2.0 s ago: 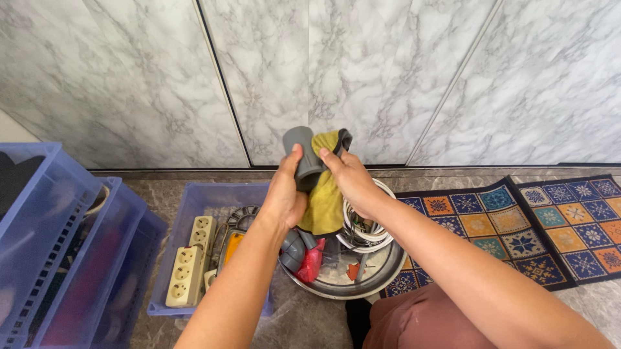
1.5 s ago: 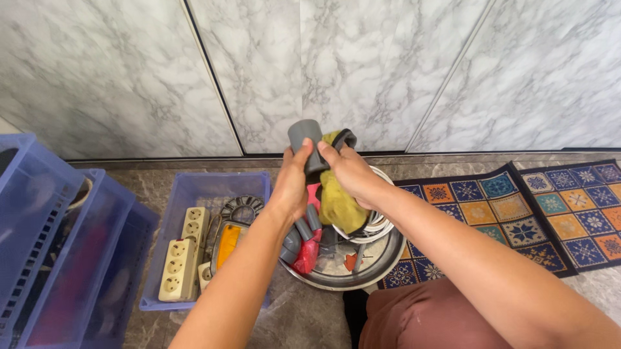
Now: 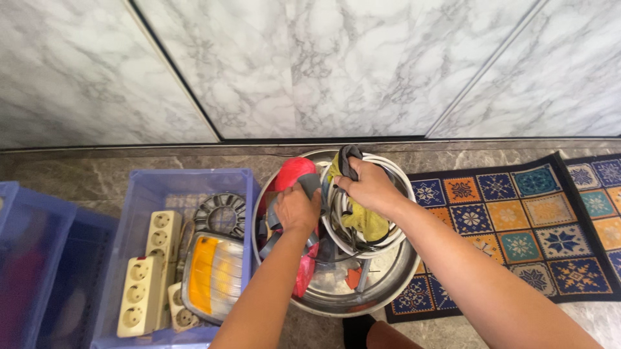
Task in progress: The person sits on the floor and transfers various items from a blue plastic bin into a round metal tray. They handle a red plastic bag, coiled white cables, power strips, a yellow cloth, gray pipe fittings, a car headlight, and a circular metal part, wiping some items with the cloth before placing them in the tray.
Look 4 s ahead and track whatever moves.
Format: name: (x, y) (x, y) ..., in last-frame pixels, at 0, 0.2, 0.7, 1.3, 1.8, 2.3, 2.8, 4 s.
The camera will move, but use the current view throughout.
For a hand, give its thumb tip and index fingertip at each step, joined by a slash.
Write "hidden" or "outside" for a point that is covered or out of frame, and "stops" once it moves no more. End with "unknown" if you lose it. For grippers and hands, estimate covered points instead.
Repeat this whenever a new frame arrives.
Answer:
yellow and gray cloth: (359, 202) (342, 203) (246, 222) (242, 232) (243, 237) (243, 235) (162, 152) (305, 100)
orange and clear car headlight: (215, 276) (215, 276) (215, 276) (206, 282) (202, 283) (197, 285) (84, 227) (133, 221)
left hand: (320, 191)/(299, 187) (306, 188)/(293, 184) (202, 246)/(189, 242) (212, 261)/(207, 261) (216, 261)/(203, 262) (211, 260)/(204, 268) (138, 151)/(154, 164) (145, 124)/(171, 116)
right hand: (336, 179)/(338, 169) (316, 182)/(319, 176) (208, 207)/(211, 206) (210, 219)/(213, 219) (214, 229)/(217, 228) (215, 227)/(218, 224) (158, 155)/(175, 128) (268, 128)/(295, 110)

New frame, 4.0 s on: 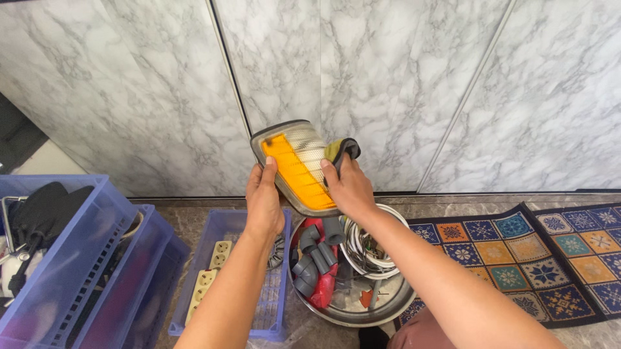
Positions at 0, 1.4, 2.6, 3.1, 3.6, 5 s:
yellow and gray cloth: (340, 153) (307, 166) (327, 160) (348, 153) (367, 154) (385, 186)
orange and clear car headlight: (297, 169) (296, 171) (315, 188) (321, 185) (302, 174) (361, 189)
left hand: (270, 159)/(278, 157) (290, 157)/(310, 153) (299, 159)/(302, 156) (306, 158)/(304, 152) (261, 151)/(286, 146) (361, 175)/(342, 177)
right hand: (321, 164)/(334, 159) (305, 184)/(308, 164) (332, 177)/(329, 168) (357, 148)/(352, 140) (370, 155)/(365, 144) (372, 205)/(382, 188)

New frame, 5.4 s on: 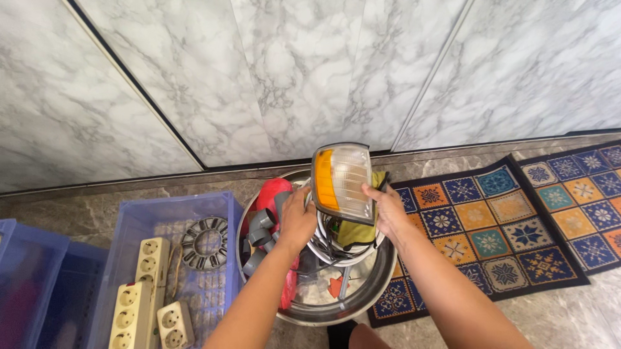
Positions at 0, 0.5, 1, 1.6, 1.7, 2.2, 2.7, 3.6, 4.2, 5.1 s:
yellow and gray cloth: (363, 221) (358, 219) (367, 209) (372, 221) (385, 224) (402, 221) (371, 237) (370, 243) (354, 232) (357, 223)
orange and clear car headlight: (343, 183) (334, 188) (337, 187) (336, 188) (338, 187) (340, 185) (335, 184) (325, 179) (324, 170) (322, 174)
left hand: (311, 201)/(309, 186) (311, 212)/(310, 200) (317, 213)/(316, 201) (331, 225)/(333, 200) (333, 226)/(336, 200) (334, 214)/(340, 190) (337, 221)/(327, 195) (337, 225)/(325, 190) (322, 194)/(335, 170) (315, 193)/(333, 170)
right hand: (363, 186)/(364, 180) (354, 191)/(358, 187) (363, 202)/(364, 185) (376, 214)/(364, 207) (386, 219)/(376, 214) (398, 216)/(389, 210) (352, 235)/(357, 227) (353, 231)/(360, 219) (356, 214)/(354, 202) (363, 208)/(359, 197)

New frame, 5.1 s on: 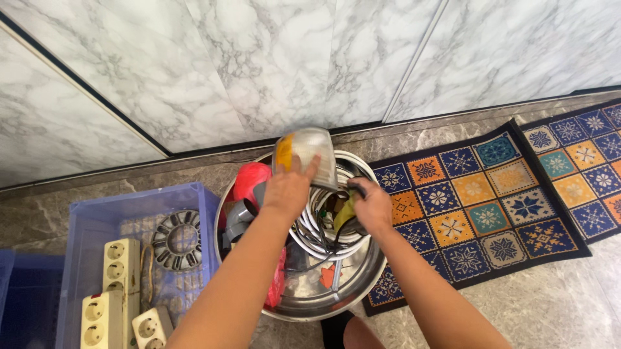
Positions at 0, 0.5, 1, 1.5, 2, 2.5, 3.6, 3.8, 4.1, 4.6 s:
yellow and gray cloth: (347, 211) (359, 202) (355, 179) (278, 205) (210, 237) (196, 225) (206, 249) (170, 264) (151, 218) (189, 224)
orange and clear car headlight: (305, 159) (311, 172) (310, 164) (312, 169) (315, 173) stops
left hand: (299, 182)/(317, 154) (315, 217)/(328, 177) (323, 194)/(318, 167) (242, 188)/(233, 146) (161, 232)/(134, 218) (119, 200)/(117, 206) (205, 218)/(176, 179) (132, 201)/(152, 181) (36, 197)/(68, 173) (56, 208)/(32, 212)
right hand: (353, 194)/(348, 181) (367, 179)/(367, 165) (369, 155)/(365, 143) (262, 172)/(227, 165) (228, 172)/(224, 167) (233, 184)/(229, 171) (197, 194)/(187, 185) (225, 193)/(208, 143) (224, 245)/(214, 212) (259, 188)/(263, 179)

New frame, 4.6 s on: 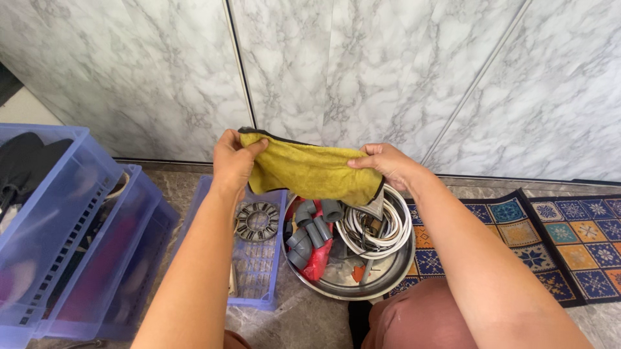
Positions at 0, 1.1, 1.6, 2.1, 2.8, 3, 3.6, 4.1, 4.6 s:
yellow and gray cloth: (310, 171) (325, 171) (318, 175) (276, 178) (286, 193) (288, 193) (286, 174) (311, 119) (324, 135)
slotted metal ring: (256, 220) (256, 220) (256, 220) (256, 220) (256, 220) (256, 216) (249, 184) (303, 139) (308, 126)
left hand: (266, 139)/(253, 139) (294, 145)/(311, 162) (296, 140)/(309, 150) (227, 141)/(261, 160) (267, 242)/(265, 228) (264, 236)/(267, 228) (252, 177)/(257, 183) (284, 120)/(303, 128) (277, 118)/(298, 118)
right hand: (350, 164)/(351, 162) (326, 145)/(318, 151) (330, 145)/(338, 131) (269, 161)/(265, 153) (285, 178)/(282, 175) (288, 180)/(285, 177) (289, 157)/(287, 154) (327, 130)/(318, 99) (338, 145)/(321, 120)

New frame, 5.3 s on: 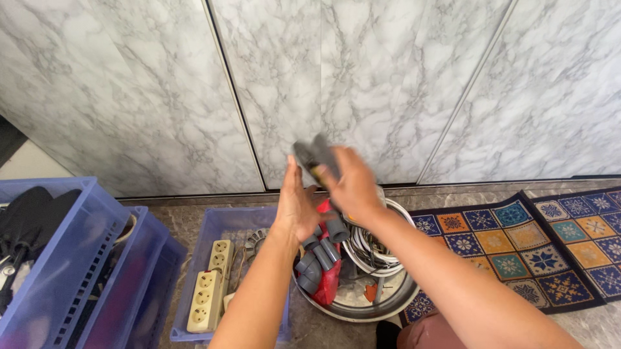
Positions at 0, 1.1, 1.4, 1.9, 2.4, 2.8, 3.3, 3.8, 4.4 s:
yellow and gray cloth: (322, 160) (328, 178) (404, 202) (441, 243) (429, 264) (425, 247) (337, 217) (293, 228) (307, 217)
slotted metal ring: (309, 167) (323, 184) (331, 190) (414, 217) (402, 240) (399, 235) stops
slotted metal ring: (257, 246) (257, 246) (257, 246) (257, 246) (257, 246) (257, 246) (257, 246) (261, 250) (256, 228)
left hand: (286, 166)/(300, 170) (301, 158)/(329, 159) (327, 190)/(326, 175) (396, 252)/(408, 213) (389, 256)/(394, 236) (386, 258)/(391, 237) (321, 242)/(321, 228) (271, 271)/(266, 257) (260, 234)/(260, 235)
right hand: (316, 169)/(321, 149) (358, 192)/(330, 171) (414, 192)/(400, 190) (431, 217)/(425, 217) (418, 242)/(415, 247) (419, 243)/(438, 238) (332, 207)/(332, 206) (293, 219)/(293, 219) (311, 203)/(308, 201)

